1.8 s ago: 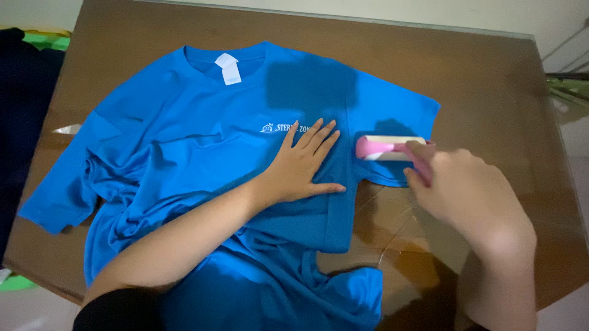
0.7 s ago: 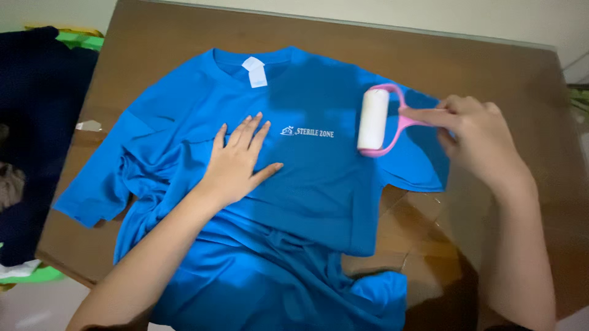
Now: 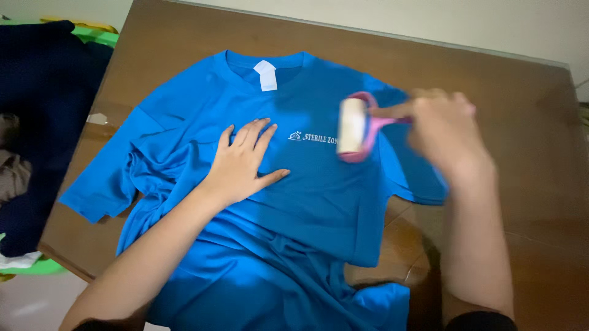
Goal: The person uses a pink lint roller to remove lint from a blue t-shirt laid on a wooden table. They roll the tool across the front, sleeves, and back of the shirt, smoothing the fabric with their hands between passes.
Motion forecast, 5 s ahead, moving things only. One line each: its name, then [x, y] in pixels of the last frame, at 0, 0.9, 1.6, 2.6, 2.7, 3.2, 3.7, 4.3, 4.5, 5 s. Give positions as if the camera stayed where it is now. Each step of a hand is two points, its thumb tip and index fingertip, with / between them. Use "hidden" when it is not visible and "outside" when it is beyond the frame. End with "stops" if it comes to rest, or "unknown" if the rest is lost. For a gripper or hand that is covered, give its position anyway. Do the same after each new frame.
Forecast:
pink lint roller: [370, 124] [372, 122] [356, 114] [367, 117] [361, 105] [353, 83] [362, 95] [380, 143] [367, 109] [387, 151]
right hand: [420, 126]/[378, 114] [415, 137]/[379, 107] [375, 136]/[374, 100] [377, 131]/[375, 116] [372, 123]/[373, 110] [365, 107]/[362, 85] [368, 120]/[371, 97] [396, 160]/[386, 141] [375, 132]/[375, 113] [413, 168]/[400, 147]

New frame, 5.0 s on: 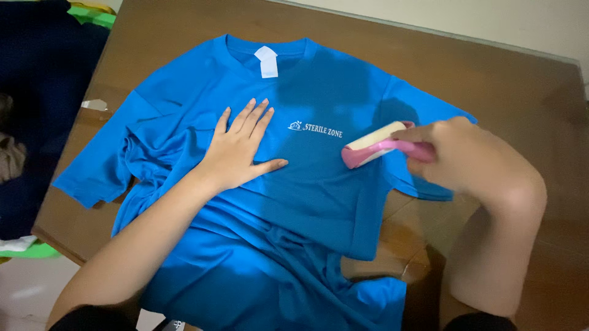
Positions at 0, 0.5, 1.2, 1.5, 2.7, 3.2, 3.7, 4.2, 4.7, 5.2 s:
pink lint roller: [388, 144] [399, 128] [334, 125] [374, 130] [314, 125] [307, 99] [342, 134] [313, 98] [345, 120] [330, 64]
right hand: [413, 163]/[402, 140] [450, 135]/[416, 113] [374, 135]/[349, 120] [417, 135]/[392, 125] [349, 146]/[321, 121] [330, 126]/[315, 98] [363, 156]/[344, 128] [324, 128]/[319, 97] [360, 135]/[364, 104] [330, 101]/[338, 70]

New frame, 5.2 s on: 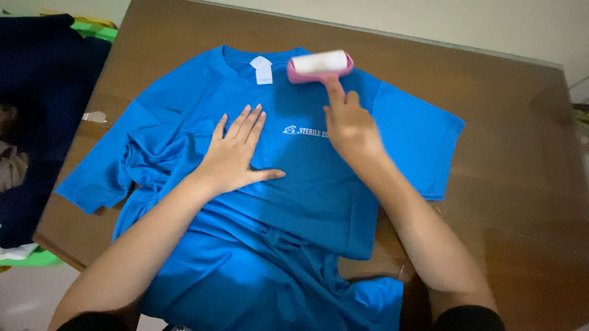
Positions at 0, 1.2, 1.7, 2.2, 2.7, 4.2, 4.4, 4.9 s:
pink lint roller: [325, 74] [365, 155] [352, 113] [374, 126] [327, 116] [418, 136] [431, 143] [407, 111]
left hand: [282, 178]/[261, 114] [289, 174]/[268, 111] [291, 170]/[270, 109] [293, 172]/[272, 109] [291, 174]/[271, 109] [286, 173]/[266, 108] stops
right hand: [326, 109]/[333, 79] [381, 192]/[375, 156] [360, 153]/[363, 111] [427, 136]/[390, 119] [377, 124]/[343, 112] [475, 157]/[440, 133] [481, 162]/[450, 138] [417, 159]/[419, 110]

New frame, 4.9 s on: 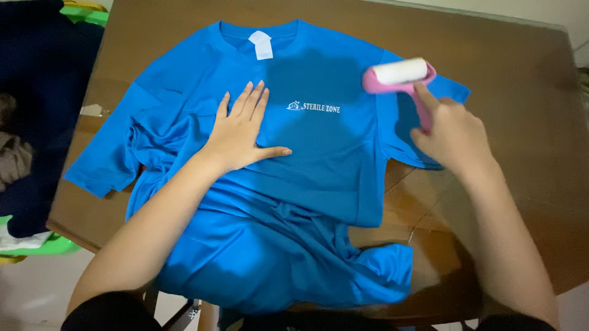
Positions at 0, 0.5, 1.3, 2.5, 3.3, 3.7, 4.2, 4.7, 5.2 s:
pink lint roller: [407, 86] [421, 124] [376, 74] [468, 101] stops
blue t-shirt: [265, 161] [265, 161] [265, 161] [267, 163] [305, 194] [332, 178] [345, 173] [345, 164] [352, 144]
left hand: [288, 155]/[263, 91] [293, 154]/[270, 91] [296, 153]/[271, 91] [285, 152]/[261, 89] [256, 264]/[293, 210] [311, 167]/[323, 144] [312, 175]/[313, 151] [306, 174]/[322, 138] [270, 117]/[276, 108]
right hand: [418, 134]/[418, 84] [438, 173]/[433, 119] [377, 114]/[377, 73] [315, 231]/[303, 182] [417, 219]/[407, 192] [351, 246]/[342, 221] [394, 236]/[387, 217] [322, 109]/[316, 84] [367, 87]/[375, 63]

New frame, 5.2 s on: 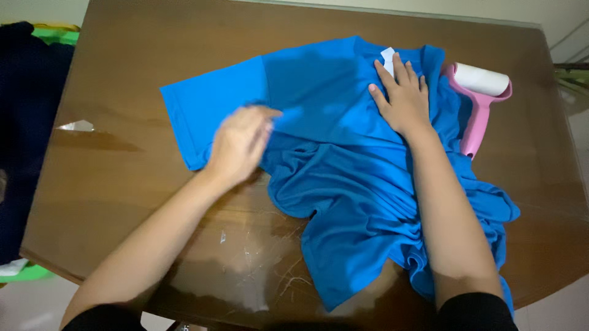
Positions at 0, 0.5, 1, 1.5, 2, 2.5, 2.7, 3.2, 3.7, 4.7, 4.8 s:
blue t-shirt: [359, 152] [353, 153] [353, 154] [350, 158] [345, 166] stops
left hand: [268, 129]/[275, 119] [219, 107]/[212, 77] [308, 203]/[320, 159] [287, 224]/[307, 213] [246, 121]/[238, 85] [203, 100]/[179, 88] [223, 94]/[217, 76] [274, 87]/[263, 55] [261, 117]/[252, 81] [242, 132]/[241, 101] [247, 138]/[248, 106]
right hand: [370, 90]/[377, 63] [338, 110]/[346, 75] [343, 108]/[347, 74] [349, 115]/[350, 78] [317, 118]/[319, 81] [325, 108]/[336, 72] [340, 86]/[351, 49] [307, 82]/[311, 52] [288, 105]/[296, 67] [472, 114]/[486, 124] [469, 114]/[479, 119]

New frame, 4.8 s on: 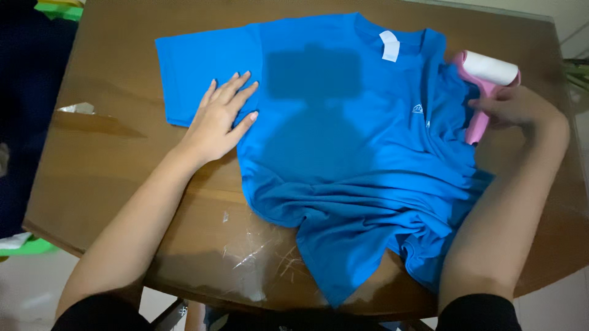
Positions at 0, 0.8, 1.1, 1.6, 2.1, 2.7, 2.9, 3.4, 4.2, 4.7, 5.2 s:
pink lint roller: [488, 85] [352, 77] [292, 104] [317, 112] [315, 116] [314, 117] [360, 131] [324, 66] [319, 17] [332, 77] [324, 29]
left hand: [254, 117]/[255, 85] [247, 113]/[253, 86] [246, 113]/[250, 85] [243, 112]/[250, 85] [244, 112]/[248, 88] [253, 120]/[262, 92] [255, 118]/[261, 93] [236, 102]/[226, 74] [219, 92]/[207, 69] [242, 107]/[234, 70] [250, 122]/[248, 78]
right hand: [477, 104]/[486, 110] [368, 95]/[375, 77] [308, 120]/[308, 98] [334, 127]/[328, 103] [332, 129]/[325, 104] [333, 132]/[329, 117] [374, 145]/[378, 131] [327, 94]/[334, 72] [324, 38]/[330, 29] [353, 96]/[349, 83] [332, 62]/[329, 30]

